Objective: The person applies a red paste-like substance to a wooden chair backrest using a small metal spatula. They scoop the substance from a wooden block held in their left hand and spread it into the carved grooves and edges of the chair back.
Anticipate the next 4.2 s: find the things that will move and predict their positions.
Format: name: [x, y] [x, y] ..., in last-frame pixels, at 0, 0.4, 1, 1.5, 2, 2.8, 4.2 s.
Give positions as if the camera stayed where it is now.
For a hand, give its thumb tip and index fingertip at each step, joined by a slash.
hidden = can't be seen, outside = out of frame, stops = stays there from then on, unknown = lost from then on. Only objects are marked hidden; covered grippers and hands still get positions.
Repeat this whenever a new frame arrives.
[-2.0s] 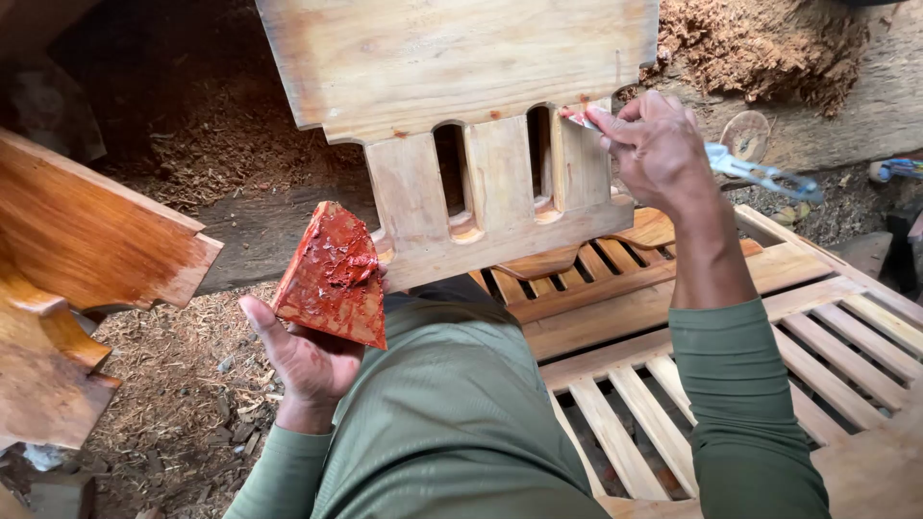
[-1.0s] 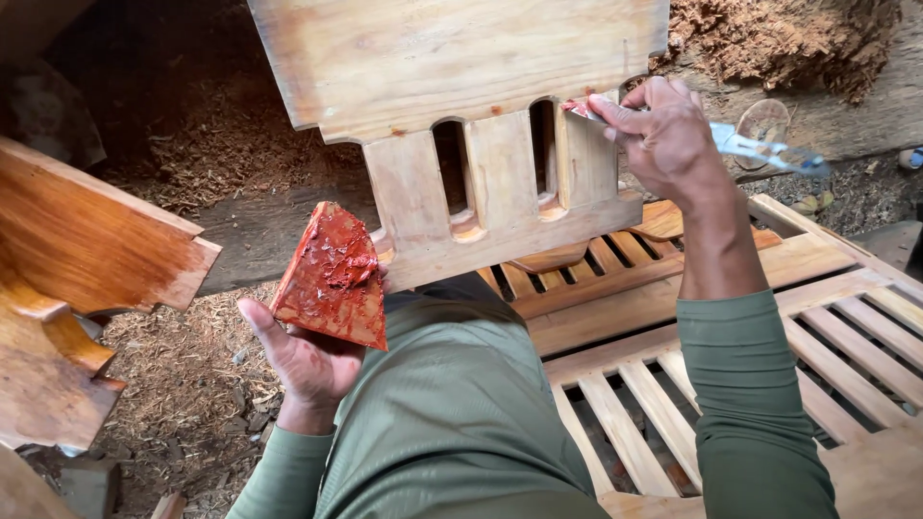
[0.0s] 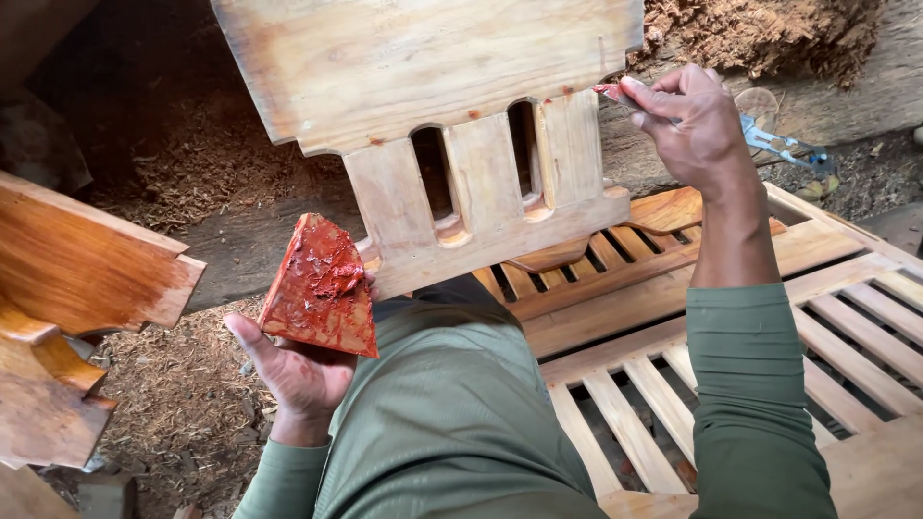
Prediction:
wooden block with red paste: [320, 290] [322, 289] [322, 291] [321, 288] [319, 290] [318, 290] [270, 348]
long narrow metal spatula: [712, 125] [703, 132] [696, 143] [674, 171] [665, 176] [624, 185] [534, 234]
left hand: [230, 325]/[314, 253] [235, 323]/[315, 251] [234, 327]/[314, 253] [229, 319]/[312, 255] [229, 323]/[312, 257] [227, 320]/[312, 255] [161, 425]/[265, 307]
right hand: [636, 113]/[623, 86] [628, 114]/[614, 92] [632, 121]/[632, 92] [614, 115]/[615, 125] [607, 118]/[609, 122] [571, 127]/[580, 128] [497, 210]/[491, 202]

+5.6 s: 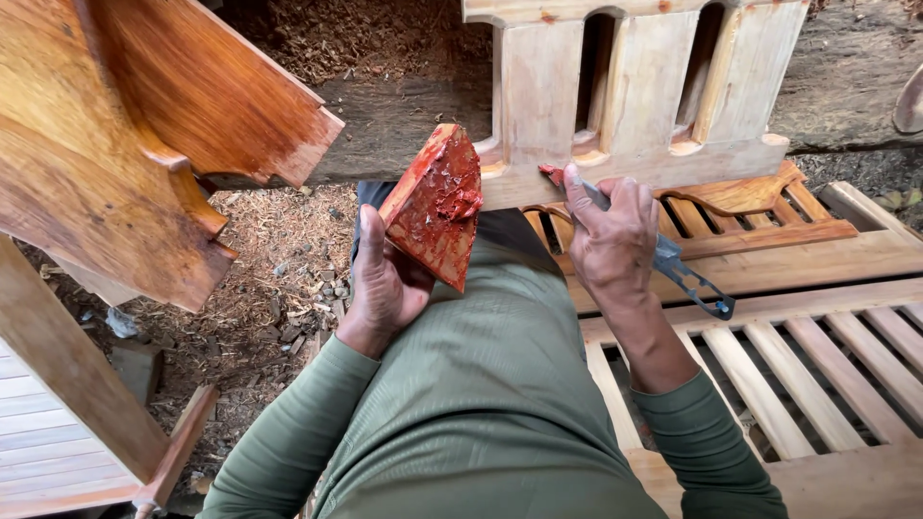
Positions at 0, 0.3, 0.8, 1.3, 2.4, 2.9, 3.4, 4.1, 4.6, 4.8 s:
long narrow metal spatula: [636, 238] [631, 245] [616, 255] [587, 254] [718, 245] [710, 247] [717, 262] [691, 267] [670, 252] [665, 250]
right hand: [570, 200]/[563, 172] [568, 210]/[563, 179] [575, 213]/[568, 200] [553, 204]/[553, 210] [660, 197]/[670, 167] [651, 198]/[656, 166] [673, 197]/[670, 175] [657, 192]/[658, 198] [644, 190]/[643, 190] [639, 192]/[637, 196]

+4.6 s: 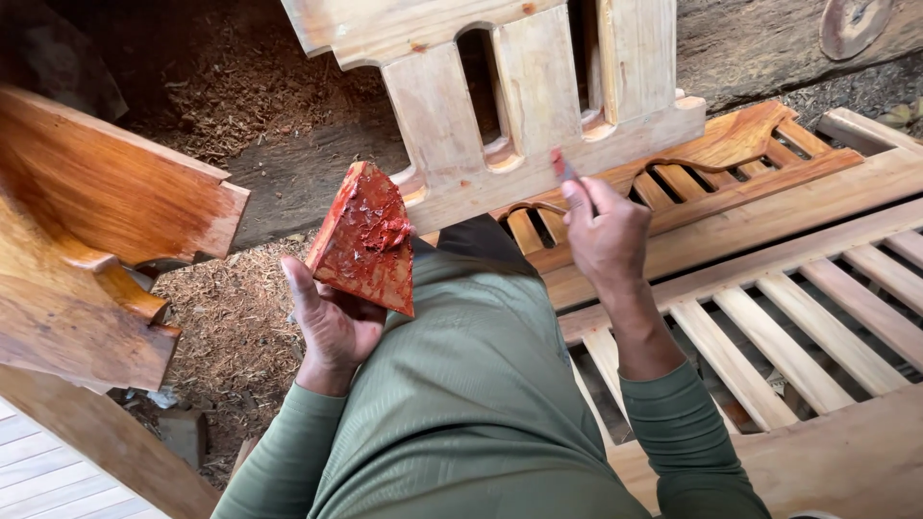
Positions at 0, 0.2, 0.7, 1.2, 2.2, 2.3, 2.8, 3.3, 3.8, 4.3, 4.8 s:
long narrow metal spatula: [606, 238] [603, 236] [708, 218] [730, 203] [688, 225] [682, 225] [680, 220] [740, 235] [707, 229] [717, 234] [682, 230]
left hand: [285, 264]/[354, 223] [287, 265]/[354, 220] [284, 268]/[351, 215] [291, 266]/[355, 210] [293, 279]/[360, 212] [295, 280]/[359, 213] [294, 269]/[358, 208] [293, 277]/[360, 213] [294, 271]/[360, 211] [289, 277]/[354, 214] [290, 268]/[364, 211]
right hand: [566, 183]/[567, 183] [563, 186]/[565, 189] [666, 166]/[676, 137] [664, 158]/[667, 130] [670, 167]/[665, 151] [663, 162]/[661, 151] [660, 156]/[649, 166] [678, 167]/[666, 190] [661, 155]/[665, 158] [678, 157]/[687, 158] [665, 154]/[663, 157]

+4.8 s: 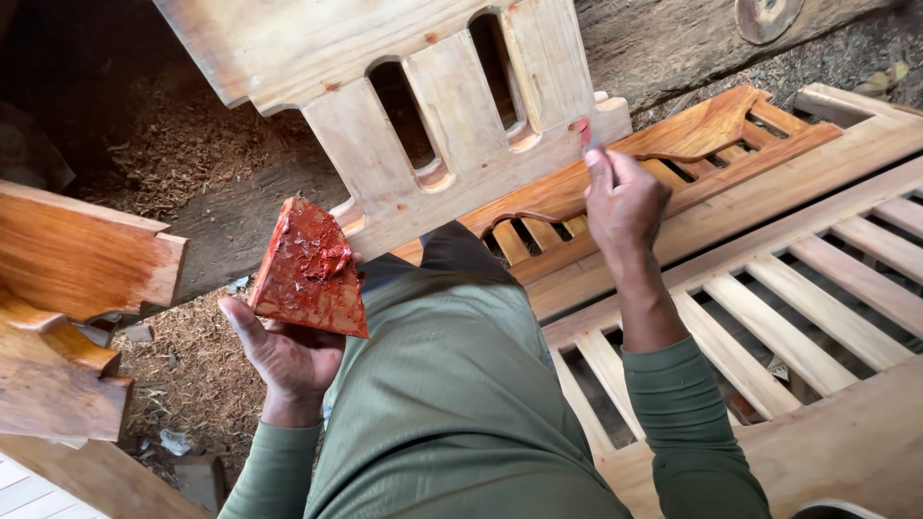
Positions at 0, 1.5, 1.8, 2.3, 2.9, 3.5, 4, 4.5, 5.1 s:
wooden block with red paste: [310, 271] [296, 290] [244, 334] [171, 375] outside outside outside outside outside
long narrow metal spatula: [625, 223] [605, 221] [560, 244] [470, 284] [466, 228] [389, 176] [429, 150] [390, 191] [400, 54]
pale slotted backrest with red spots: [423, 43] [423, 43] [423, 43] [423, 43] [396, 46] [367, 62] [379, 15] [373, 45] [325, 95]
left hand: [219, 304]/[302, 241] [207, 344]/[282, 257] [141, 420]/[223, 293] [43, 465]/[148, 329] outside outside outside outside outside
right hand: [597, 152]/[596, 155] [549, 168]/[555, 170] [498, 203]/[505, 201] [401, 252]/[417, 254] [397, 201]/[450, 217] [307, 190]/[374, 162] [368, 171]/[417, 159] [316, 190]/[372, 169] [304, 69]/[368, 59]

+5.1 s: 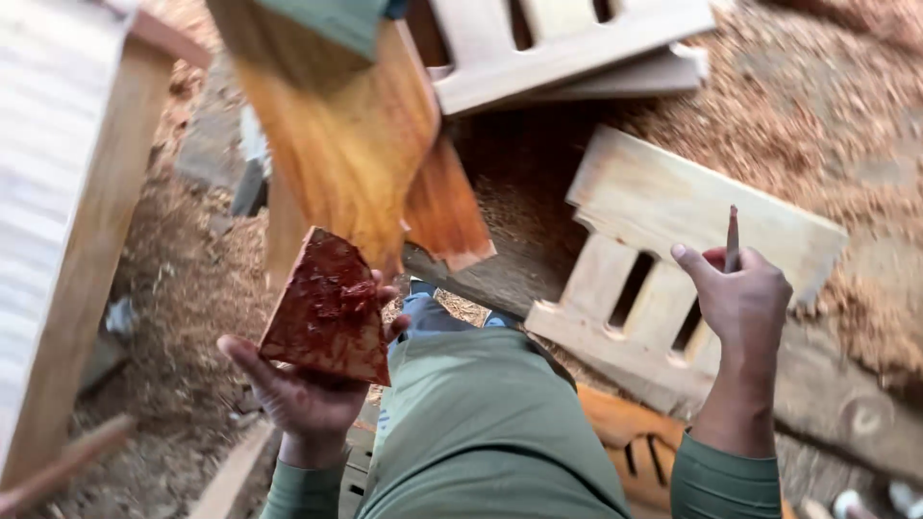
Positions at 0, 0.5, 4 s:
wooden block with red paste: [329, 313] [245, 356] [543, 341]
long narrow metal spatula: [733, 281] [603, 0] outside
plain pale slotted backrest: [555, 29] outside [718, 254]
left hand: [225, 344]/[329, 259] [147, 414]/[231, 313] [463, 310]/[562, 299]
right hand: [676, 246]/[700, 265] [523, 2]/outside outside

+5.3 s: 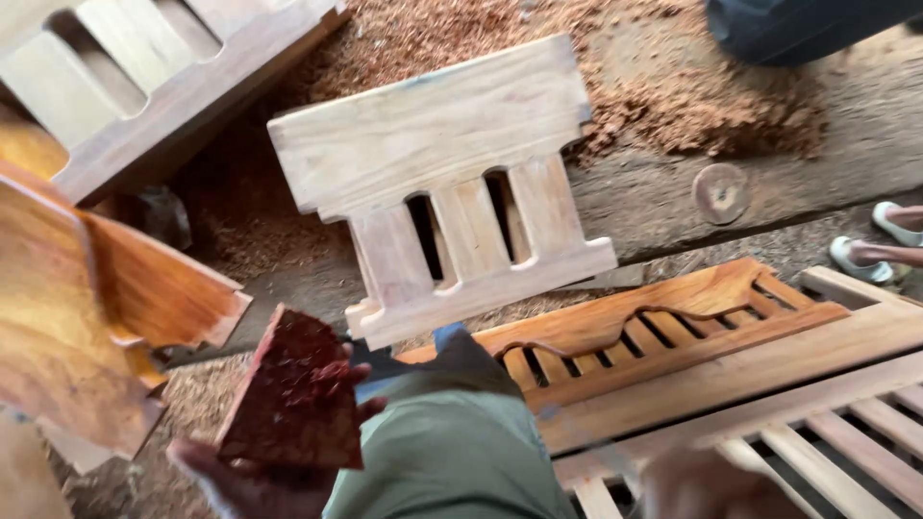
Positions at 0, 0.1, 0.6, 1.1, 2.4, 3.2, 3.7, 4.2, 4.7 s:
wooden block with red paste: [296, 394] [312, 380] [324, 328] [321, 325] [324, 323] [317, 324] [311, 326] [304, 334] [310, 310]
long narrow metal spatula: [645, 495] [687, 381] [634, 309] [645, 325] [641, 328] [639, 329] [556, 372] [510, 342] [424, 392]
left hand: [184, 447]/[298, 333] [211, 421]/[319, 328] [244, 365]/[318, 294] [244, 359]/[321, 293] [248, 355]/[324, 290] [237, 355]/[318, 290] [232, 356]/[315, 294] [218, 355]/[305, 306] [227, 295]/[296, 265]
right hand: [678, 376]/[725, 422] [657, 306]/[697, 335] [601, 261]/[636, 277] [600, 283]/[609, 257] [573, 292]/[569, 270] [577, 300]/[582, 269] [519, 306]/[510, 314] [480, 317]/[479, 305] [392, 372]/[384, 340]

